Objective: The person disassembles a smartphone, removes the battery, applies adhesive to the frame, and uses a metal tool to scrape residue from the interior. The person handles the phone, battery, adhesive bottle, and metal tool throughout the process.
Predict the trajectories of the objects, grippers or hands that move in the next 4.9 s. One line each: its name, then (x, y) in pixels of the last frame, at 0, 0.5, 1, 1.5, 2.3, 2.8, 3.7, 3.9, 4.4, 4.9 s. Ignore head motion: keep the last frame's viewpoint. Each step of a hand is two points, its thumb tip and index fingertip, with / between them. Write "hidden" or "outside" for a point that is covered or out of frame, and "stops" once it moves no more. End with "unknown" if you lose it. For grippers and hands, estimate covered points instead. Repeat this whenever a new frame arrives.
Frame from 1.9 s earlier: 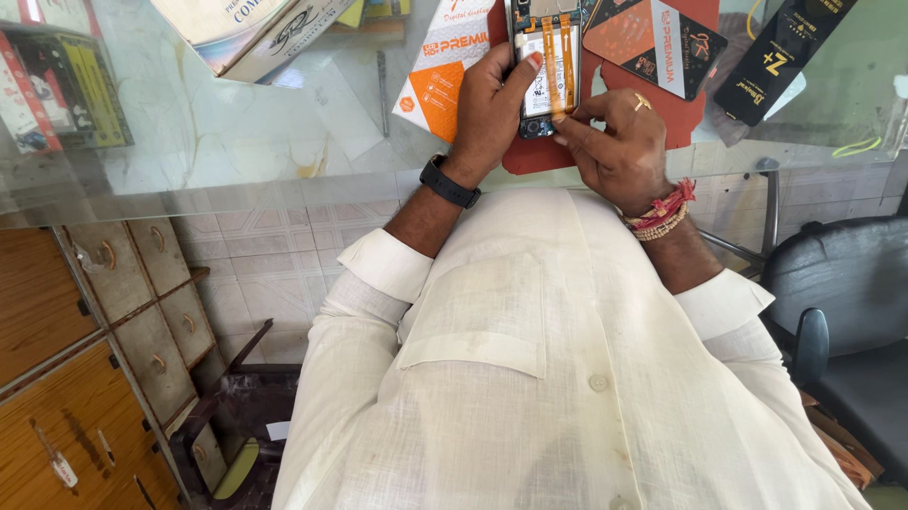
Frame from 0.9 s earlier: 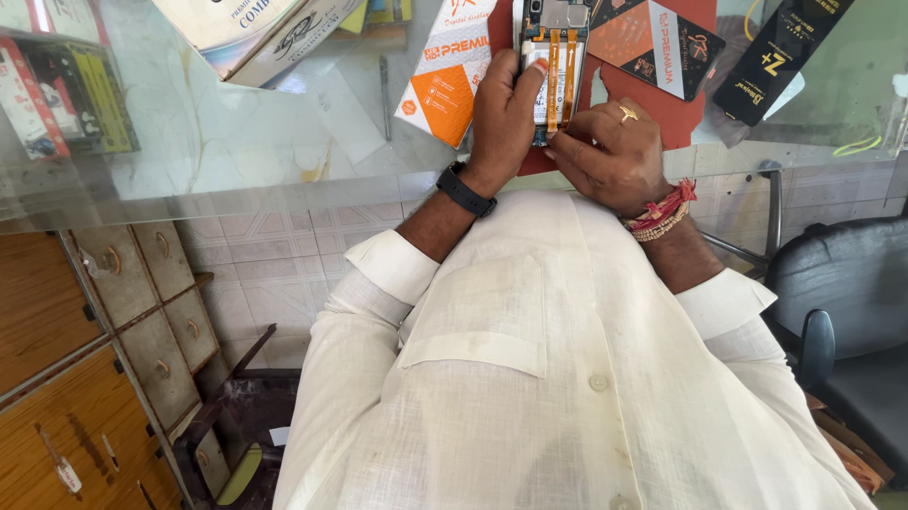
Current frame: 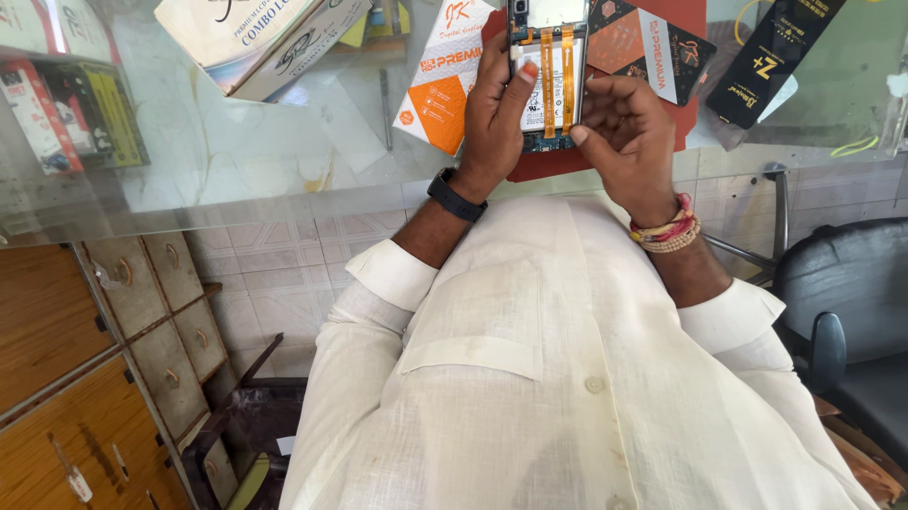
left hand: (529, 69)/(544, 45) (526, 72)/(546, 52) (540, 78)/(557, 66) (537, 72)/(558, 64) (533, 72)/(545, 56) (534, 72)/(545, 56) (542, 73)/(545, 62) (561, 88)/(541, 56) (557, 87)/(532, 68) (547, 88)/(537, 70)
right hand: (578, 126)/(594, 85) (575, 132)/(576, 110) (594, 119)/(584, 114) (586, 118)/(583, 119) (570, 133)/(590, 111) (565, 132)/(585, 113) (573, 138)/(590, 108) (572, 135)/(592, 104) (573, 139)/(583, 135) (567, 136)/(591, 125)

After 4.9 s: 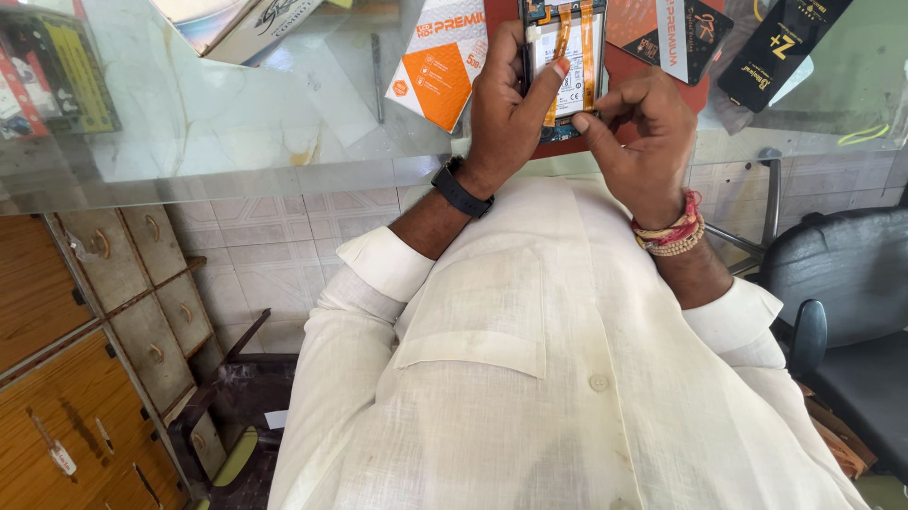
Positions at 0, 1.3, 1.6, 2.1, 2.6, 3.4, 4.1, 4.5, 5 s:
left hand: (560, 64)/(550, 43) (559, 68)/(552, 48) (555, 62)/(551, 48) (555, 59)/(549, 63) (550, 59)/(550, 62) (543, 57)/(556, 79) (541, 74)/(566, 72) (538, 82)/(564, 85) (532, 101)/(564, 91)
right hand: (579, 117)/(605, 106) (578, 128)/(582, 123) (574, 132)/(581, 127) (575, 134)/(575, 127) (576, 141)/(566, 139) (553, 152)/(559, 134) (572, 135)/(577, 125) (567, 136)/(584, 125) (572, 135)/(587, 127)

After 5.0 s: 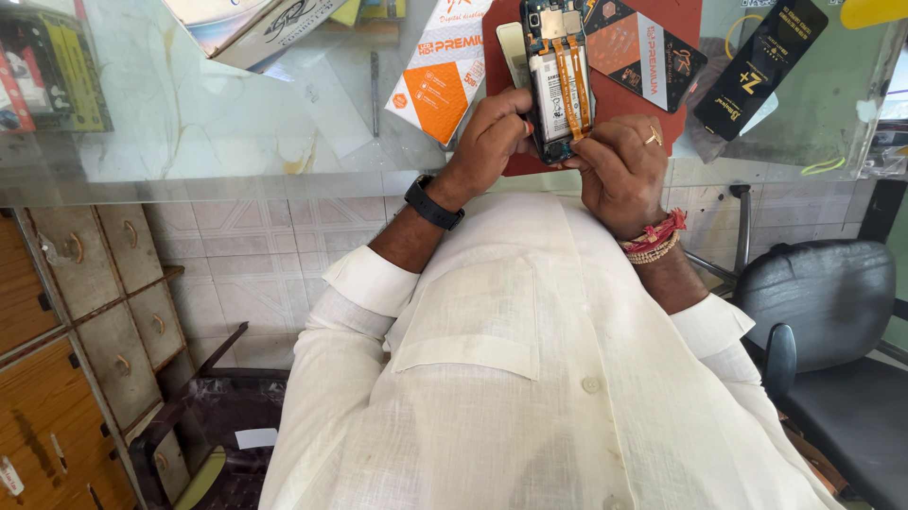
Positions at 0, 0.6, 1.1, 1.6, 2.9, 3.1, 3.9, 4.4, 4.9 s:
opened black smartphone body: (559, 79) (558, 83) (577, 80) (582, 81) (642, 166) (641, 165) (641, 147) (629, 129) (625, 135)
white-backed display panel: (512, 57) (515, 63) (537, 63) (537, 66) (572, 108) (562, 99) (493, 53) (475, 55) (472, 74)
left hand: (526, 120)/(556, 112) (537, 132)/(553, 119) (569, 127)/(564, 121) (569, 138)/(562, 128) (560, 146)/(568, 104) (557, 146)/(562, 123) (548, 117)/(510, 69) (522, 100)/(496, 64) (480, 109)/(472, 82)
right hand: (564, 153)/(578, 146) (560, 157)/(578, 146) (561, 159)/(580, 147) (596, 136)/(617, 106) (569, 187)/(661, 113) (568, 187)/(662, 114) (575, 176)/(666, 101) (575, 165)/(656, 93) (570, 165)/(646, 96)

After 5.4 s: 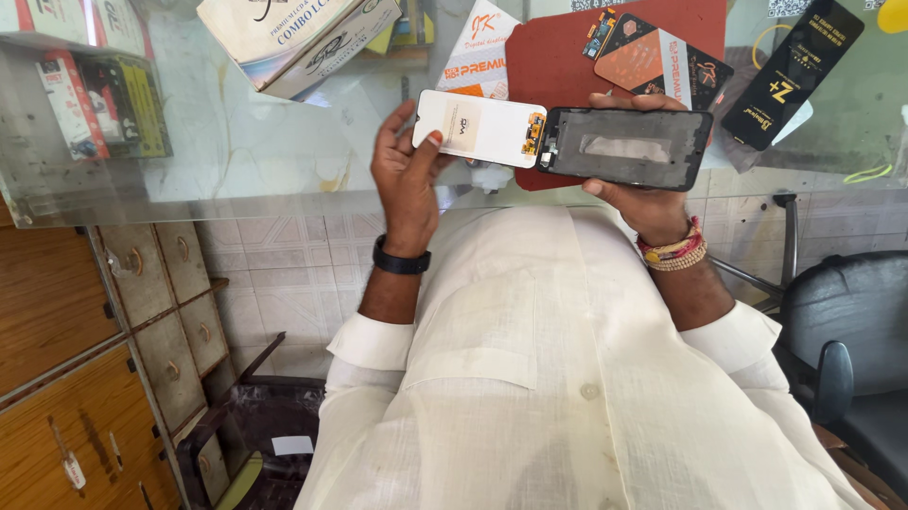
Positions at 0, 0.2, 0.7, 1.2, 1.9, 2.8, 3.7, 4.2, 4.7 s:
opened black smartphone body: (624, 147) (631, 147) (659, 158) (660, 161) (643, 166) (637, 175) (638, 170) (616, 139) (592, 137)
white-backed display panel: (480, 129) (485, 125) (504, 145) (514, 158) (505, 180) (499, 185) (498, 181) (489, 165) (469, 144)
left hand: (436, 135)/(417, 105) (442, 129)/(416, 92) (500, 168)/(471, 93) (529, 225)/(525, 117) (547, 225)/(553, 133) (539, 228)/(548, 142) (542, 221)/(547, 140) (528, 195)/(529, 122) (515, 177)/(530, 107)
right hand: (581, 188)/(633, 107) (589, 188)/(645, 108) (623, 205)/(677, 117) (625, 211)/(678, 111) (606, 219)/(635, 117) (598, 223)/(625, 128) (599, 215)/(630, 126) (606, 177)/(633, 109) (644, 144)/(644, 131)

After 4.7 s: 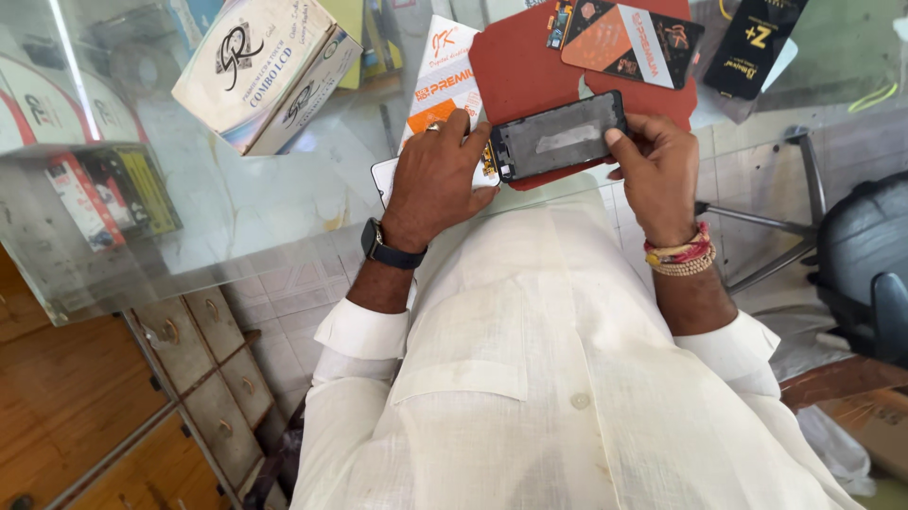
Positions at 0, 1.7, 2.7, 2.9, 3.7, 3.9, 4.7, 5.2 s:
opened black smartphone body: (559, 137) (595, 119) stops
white-backed display panel: (437, 173) (440, 148) (481, 133) stops
yellow adhesive bottle with black nozzle: hidden (809, 15) (574, 180) (574, 180) (572, 178) (571, 183) (569, 197) (570, 210)
left hand: (489, 193)/(485, 126) (494, 183)/(489, 112) (516, 178)/(520, 103) stops
right hand: (609, 134)/(608, 120) (766, 29)/(813, 7) (565, 184)/(588, 155) (564, 182)/(589, 153) (561, 182)/(589, 149) (562, 186)/(589, 154) (564, 199)/(587, 170) (564, 214)/(590, 184)

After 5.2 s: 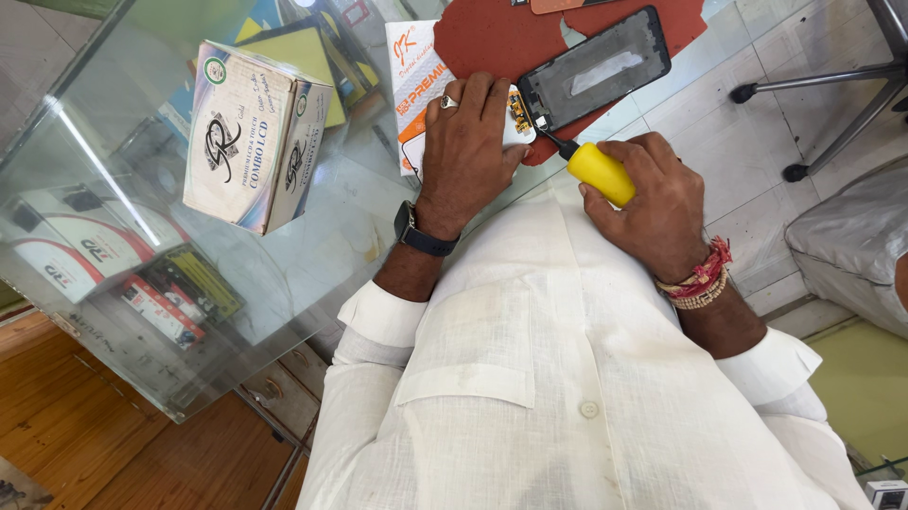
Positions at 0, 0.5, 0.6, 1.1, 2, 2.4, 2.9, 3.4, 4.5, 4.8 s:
white-backed display panel: (472, 129) (466, 126) (465, 127) (462, 149) (404, 189) (398, 201) (389, 206) (395, 205) (342, 227) (342, 227)
yellow adhesive bottle with black nozzle: (599, 171) (652, 125) (683, 105) outside outside outside outside outside hidden hidden
black and orange packet with blue-film screen: (567, 4) (567, 4) (567, 4) (567, 4) (567, 4) (571, 30) (556, 43) (475, 77) (414, 151) (413, 146)
left hand: (525, 156)/(506, 82) (516, 154)/(501, 83) (516, 153)/(500, 81) (502, 169)/(486, 107) (467, 178)/(400, 132) (462, 175)/(431, 147) (442, 192)/(381, 158) (433, 213)/(379, 185) (280, 281)/(268, 280) (298, 268)/(289, 268)
right hand: (586, 185)/(605, 146) (639, 143)/(665, 101) (667, 119)/(698, 81) outside outside (605, 61)/outside (597, 37)/outside (510, 54)/(507, 27) (465, 116)/(470, 126) (482, 124)/(466, 123)

